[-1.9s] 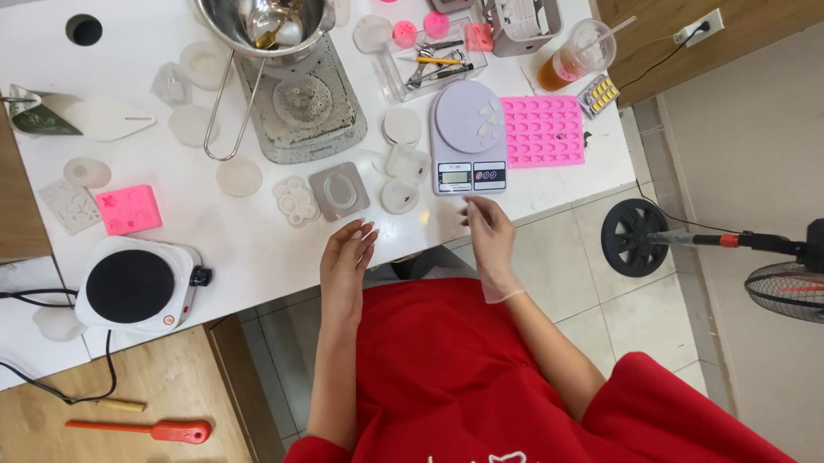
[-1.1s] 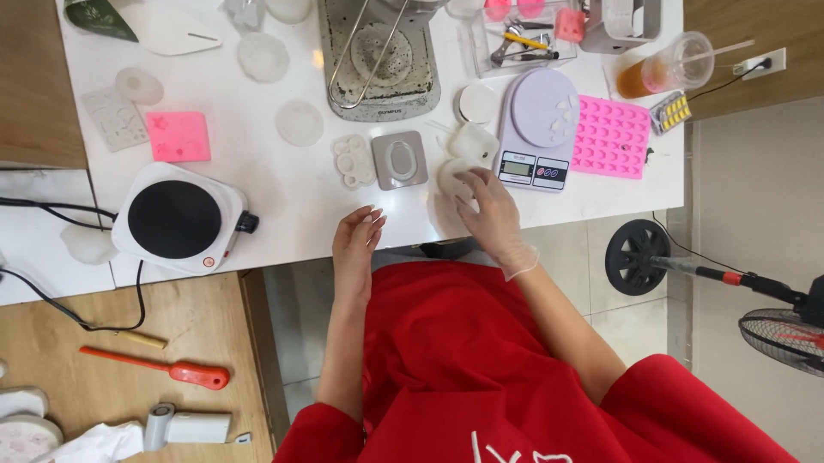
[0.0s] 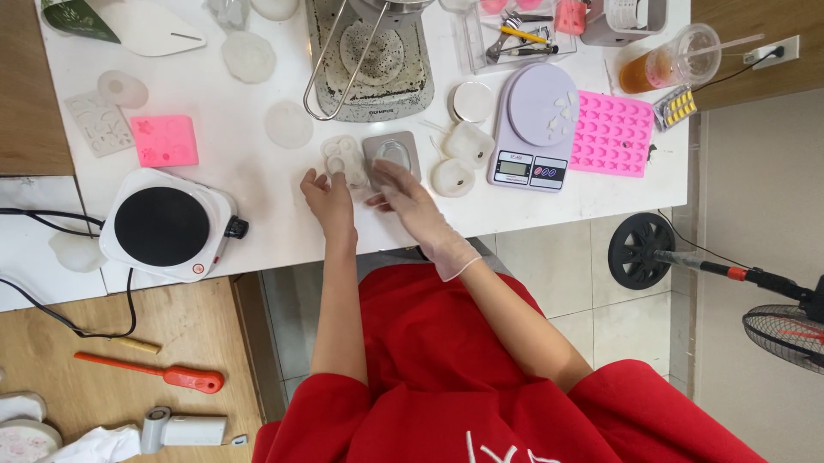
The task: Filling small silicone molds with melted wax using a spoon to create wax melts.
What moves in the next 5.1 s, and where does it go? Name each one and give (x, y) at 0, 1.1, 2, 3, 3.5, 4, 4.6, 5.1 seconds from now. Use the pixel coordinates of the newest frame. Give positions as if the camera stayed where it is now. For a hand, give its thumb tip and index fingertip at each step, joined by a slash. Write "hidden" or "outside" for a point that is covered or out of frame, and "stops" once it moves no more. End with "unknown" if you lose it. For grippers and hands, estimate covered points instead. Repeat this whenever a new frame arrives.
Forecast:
white multi-cavity silicone mold: (344, 161) (344, 164) (592, 288) outside outside (784, 456) stops
left hand: (341, 174)/(312, 171) (338, 168)/(324, 166) (553, 245)/(543, 212) (728, 398)/(679, 320) (720, 406)/(679, 324) (715, 400)/(675, 342) (737, 409)/(678, 350) (716, 398)/(667, 334)
right hand: (384, 188)/(379, 159) (362, 183)/(369, 157) (635, 231)/(571, 254) (808, 371)/(683, 315) (798, 377)/(687, 317) (762, 353)/(682, 331) (767, 357)/(673, 317) (779, 359)/(662, 309)

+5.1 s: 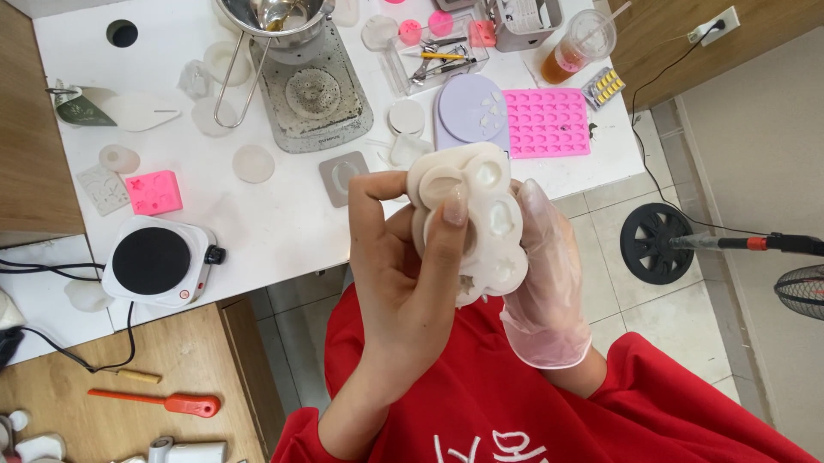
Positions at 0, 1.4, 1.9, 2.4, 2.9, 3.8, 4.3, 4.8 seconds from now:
white multi-cavity silicone mold: (466, 221) (481, 229) (483, 228) (478, 219) (475, 220) (334, 115) (349, 132) (337, 120)
long gold spoon: (288, 12) (288, 12) (288, 12) (288, 12) (288, 12) (288, 12) outside outside
left hand: (451, 212)/(426, 185) (471, 221)/(443, 189) (473, 223)/(445, 188) (473, 224)/(438, 187) (468, 224)/(437, 190) (313, 126)/(321, 121) (342, 146)/(335, 145) (345, 135)/(328, 118)
right hand: (537, 196)/(472, 193) (540, 169)/(493, 191) (543, 171)/(493, 179) (533, 184)/(479, 176) (525, 195)/(483, 182) outside/(407, 19) outside outside

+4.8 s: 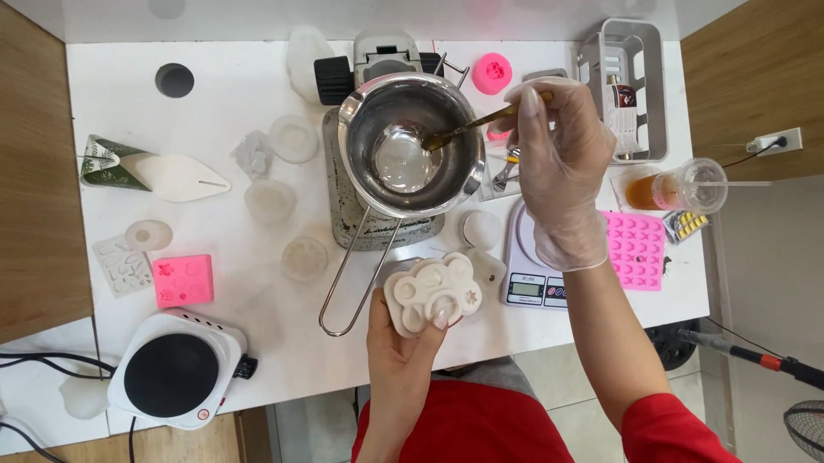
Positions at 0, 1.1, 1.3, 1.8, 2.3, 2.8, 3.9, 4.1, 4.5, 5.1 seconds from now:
white multi-cavity silicone mold: (433, 293) (471, 334) (507, 374) outside outside outside outside outside outside outside
long gold spoon: (487, 120) (677, 365) outside hidden hidden hidden outside outside outside outside
left hand: (443, 322)/(419, 283) (490, 375)/(464, 320) (529, 427)/(493, 353) outside outside outside outside outside outside outside
right hand: (522, 97)/(521, 92) (738, 190)/(730, 200) outside outside outside outside outside outside outside outside

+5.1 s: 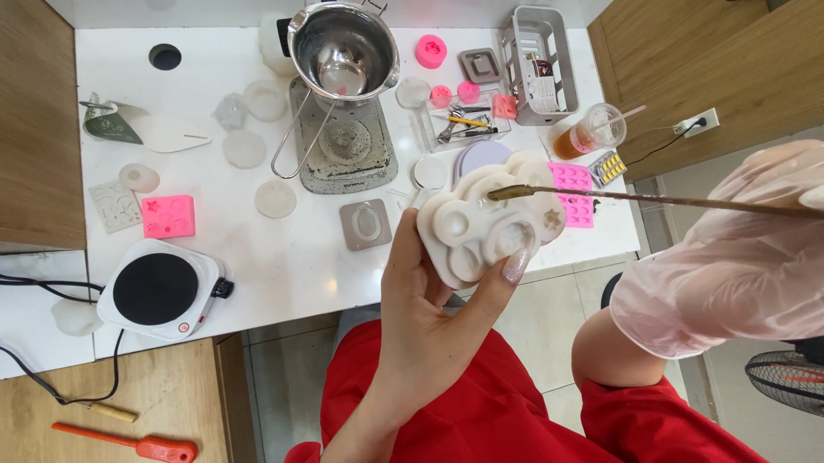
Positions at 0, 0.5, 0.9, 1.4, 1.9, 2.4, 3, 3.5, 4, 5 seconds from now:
white multi-cavity silicone mold: (491, 221) (499, 222) (506, 225) (504, 225) (490, 228) (489, 231) (489, 231) (493, 232) (493, 232) (460, 246)
long gold spoon: (659, 199) (659, 211) (659, 219) (658, 219) (655, 215) (657, 217) (656, 226) (657, 227) (662, 229) (664, 215)
left hand: (515, 273)/(473, 207) (516, 279)/(479, 218) (518, 283)/(481, 217) (515, 283)/(480, 216) (511, 282)/(473, 228) (511, 283)/(470, 241) (514, 282)/(469, 249) (517, 282)/(472, 247) (516, 282)/(470, 250) (424, 243)/(406, 205)
right hand: outside/(803, 213) outside/(777, 230) outside/(763, 253) outside/(756, 258) (811, 250)/(771, 223) outside/(757, 234) outside/(753, 246) (822, 271)/(755, 250) (820, 278)/(754, 251) (822, 270)/(785, 237)

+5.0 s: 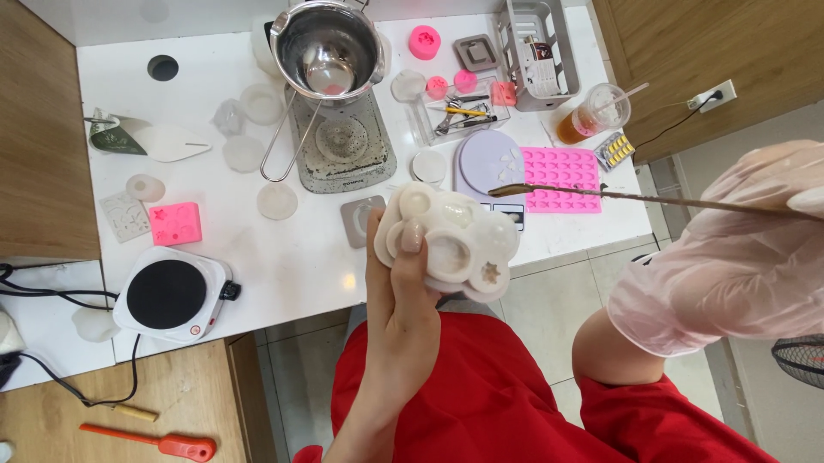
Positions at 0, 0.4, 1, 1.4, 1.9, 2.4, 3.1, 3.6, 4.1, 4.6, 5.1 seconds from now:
white multi-cavity silicone mold: (447, 240) (457, 257) (436, 249) (445, 244) (448, 249) (432, 223) (369, 186) (361, 180) (358, 177) (357, 142) (408, 172)
long gold spoon: (657, 199) (648, 215) (645, 219) (647, 234) (650, 238) (593, 147) (373, 24) (380, 24) (376, 48) (457, 24) (564, 89)
left hand: (407, 238)/(395, 200) (396, 232)/(448, 209) (387, 236)/(458, 200) (386, 227)/(429, 176) (392, 246)/(429, 192) (375, 212)/(437, 171) (317, 181)/(356, 166) (313, 173)/(352, 164) (311, 165)/(351, 151) (305, 136)/(348, 110) (348, 168)/(378, 137)
right hand: (823, 251)/(784, 217) (798, 250)/(771, 212) (809, 247)/(751, 225) (823, 266)/(747, 257) (823, 266)/(749, 258) (691, 103)/(691, 101) outside outside (410, 11)/(405, 14) outside (690, 25)/(685, 33)

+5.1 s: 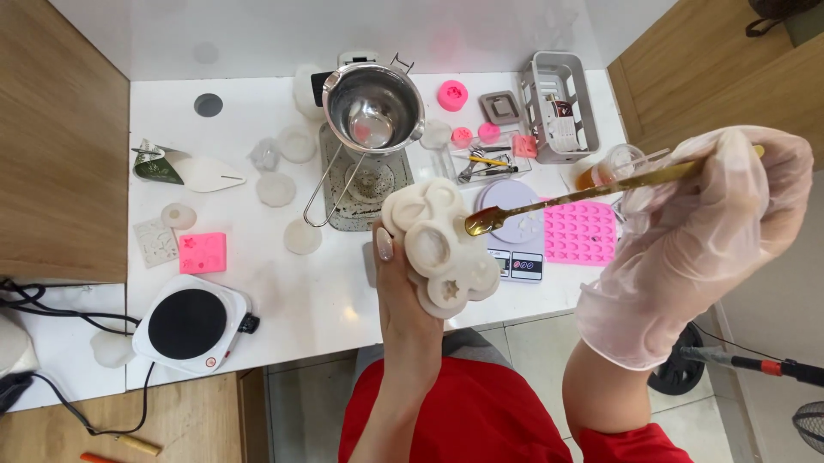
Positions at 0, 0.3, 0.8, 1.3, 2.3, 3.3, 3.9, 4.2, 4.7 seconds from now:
white multi-cavity silicone mold: (439, 247) (452, 265) (462, 281) (471, 291) (472, 308) (482, 318) (495, 324) stops
long gold spoon: (605, 189) (643, 226) (672, 270) (690, 302) (702, 308) (704, 316) (703, 301) (699, 303) (692, 308)
left hand: (383, 244)/(409, 207) (395, 266)/(419, 214) (404, 287)/(425, 222) (429, 304)/(418, 245) (420, 299)/(444, 236) (429, 307)/(476, 244) (436, 298)/(496, 245) (427, 292)/(497, 251) (433, 301)/(491, 246)
right hand: (737, 147)/(734, 157) (810, 197)/(780, 213) outside/(799, 297) outside/(807, 323) outside outside/(813, 338) outside outside/(819, 331) outside/(800, 329)

